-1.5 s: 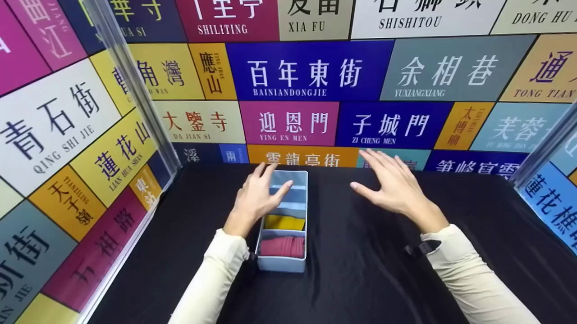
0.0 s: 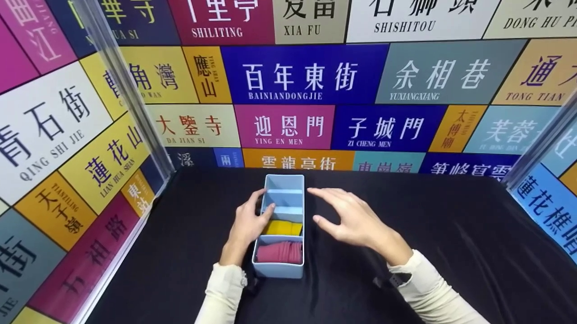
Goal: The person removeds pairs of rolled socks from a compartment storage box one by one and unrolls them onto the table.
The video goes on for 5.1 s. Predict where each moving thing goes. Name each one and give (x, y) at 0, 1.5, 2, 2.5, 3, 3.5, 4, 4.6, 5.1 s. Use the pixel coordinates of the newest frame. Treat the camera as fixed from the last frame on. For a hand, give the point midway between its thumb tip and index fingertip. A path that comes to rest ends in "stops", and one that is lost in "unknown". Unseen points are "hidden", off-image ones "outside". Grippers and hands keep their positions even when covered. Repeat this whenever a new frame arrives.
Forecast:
pair of pink socks with purple cuffs: (280, 252) (276, 253) (278, 253) (278, 254) (277, 253) (279, 249) (280, 241) (310, 226) (337, 243)
right hand: (317, 200) (287, 250) (295, 254) (291, 254) (292, 252) (293, 247) (295, 236) (323, 224) (348, 235)

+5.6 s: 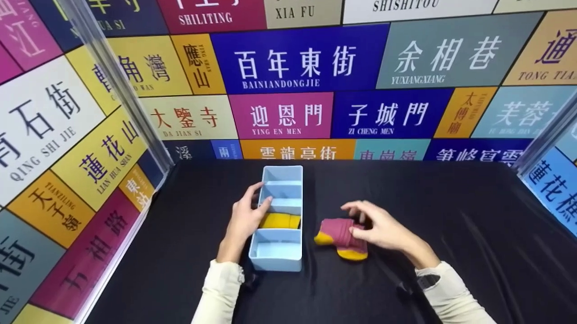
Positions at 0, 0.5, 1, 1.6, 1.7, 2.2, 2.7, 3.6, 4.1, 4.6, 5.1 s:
left hand: (274, 186) (274, 188) (340, 230) (354, 255) (353, 254) (350, 255) (352, 260) stops
right hand: (353, 220) (353, 227) (354, 224) (355, 219) (354, 215) (351, 219) (352, 215) (351, 212) (352, 210) stops

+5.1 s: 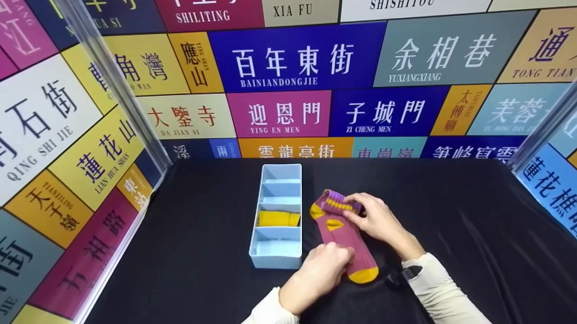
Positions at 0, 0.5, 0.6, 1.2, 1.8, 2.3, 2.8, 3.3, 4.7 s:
pair of pink socks with purple cuffs: (343, 231) (342, 229) (342, 229) (342, 227) (341, 225) (340, 223) (340, 223) (343, 222) (348, 219)
right hand: (350, 204) (350, 195) (352, 193) (354, 189) (354, 189) (358, 185) (363, 190) (377, 192) (384, 181)

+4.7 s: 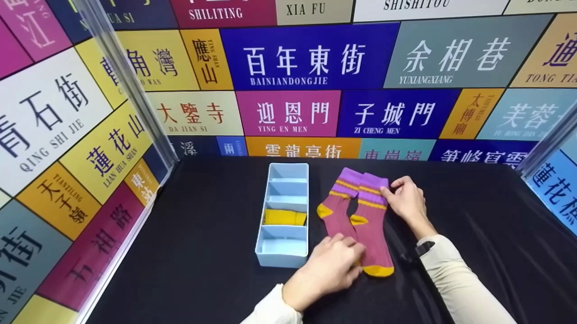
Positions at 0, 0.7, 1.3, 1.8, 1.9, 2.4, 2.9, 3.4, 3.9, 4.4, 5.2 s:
pair of yellow socks with striped cuffs: (286, 217) (286, 217) (286, 217) (286, 217) (286, 217) (285, 217) (285, 217) (283, 217) (283, 217) (285, 216) (321, 198)
left hand: (365, 257) (308, 197) (285, 192) (281, 190) stops
right hand: (392, 184) (359, 179) (315, 201) (297, 213) (297, 213) (291, 216) (289, 214) (289, 215) (289, 216) (295, 210) (328, 189)

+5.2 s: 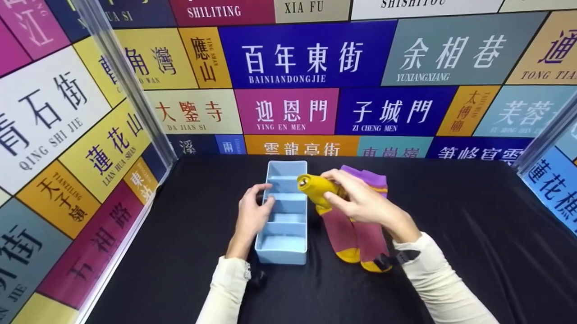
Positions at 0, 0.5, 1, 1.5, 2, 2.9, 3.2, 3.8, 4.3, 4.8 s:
pair of yellow socks with striped cuffs: (320, 191) (354, 202) (385, 219) (405, 233) (405, 228) (412, 234) (412, 234) (413, 235) (412, 231) (413, 231)
left hand: (278, 187) (278, 187) (277, 188) (279, 186) (288, 191) (389, 237) (395, 244) (408, 251) (409, 252) (412, 255)
right hand: (327, 186) (362, 199) (392, 211) (409, 222) (409, 219) (412, 226) (412, 226) (414, 224) (414, 214) (415, 211)

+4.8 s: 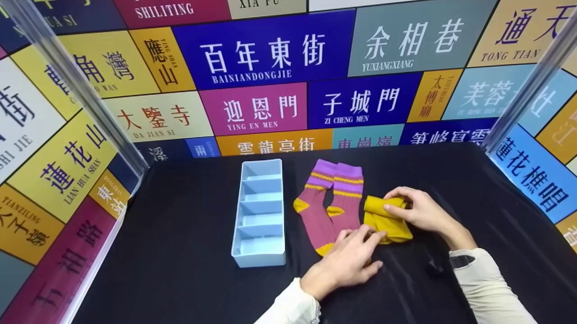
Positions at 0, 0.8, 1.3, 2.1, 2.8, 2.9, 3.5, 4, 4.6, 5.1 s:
left hand: (389, 244) (391, 254) (390, 257) (391, 262) (392, 263) (392, 264) (391, 263) (390, 263) (390, 262) (393, 259)
right hand: (390, 200) (389, 203) (394, 192) (396, 191) (400, 187) (398, 189) (393, 180) (392, 179) (398, 179) (409, 177)

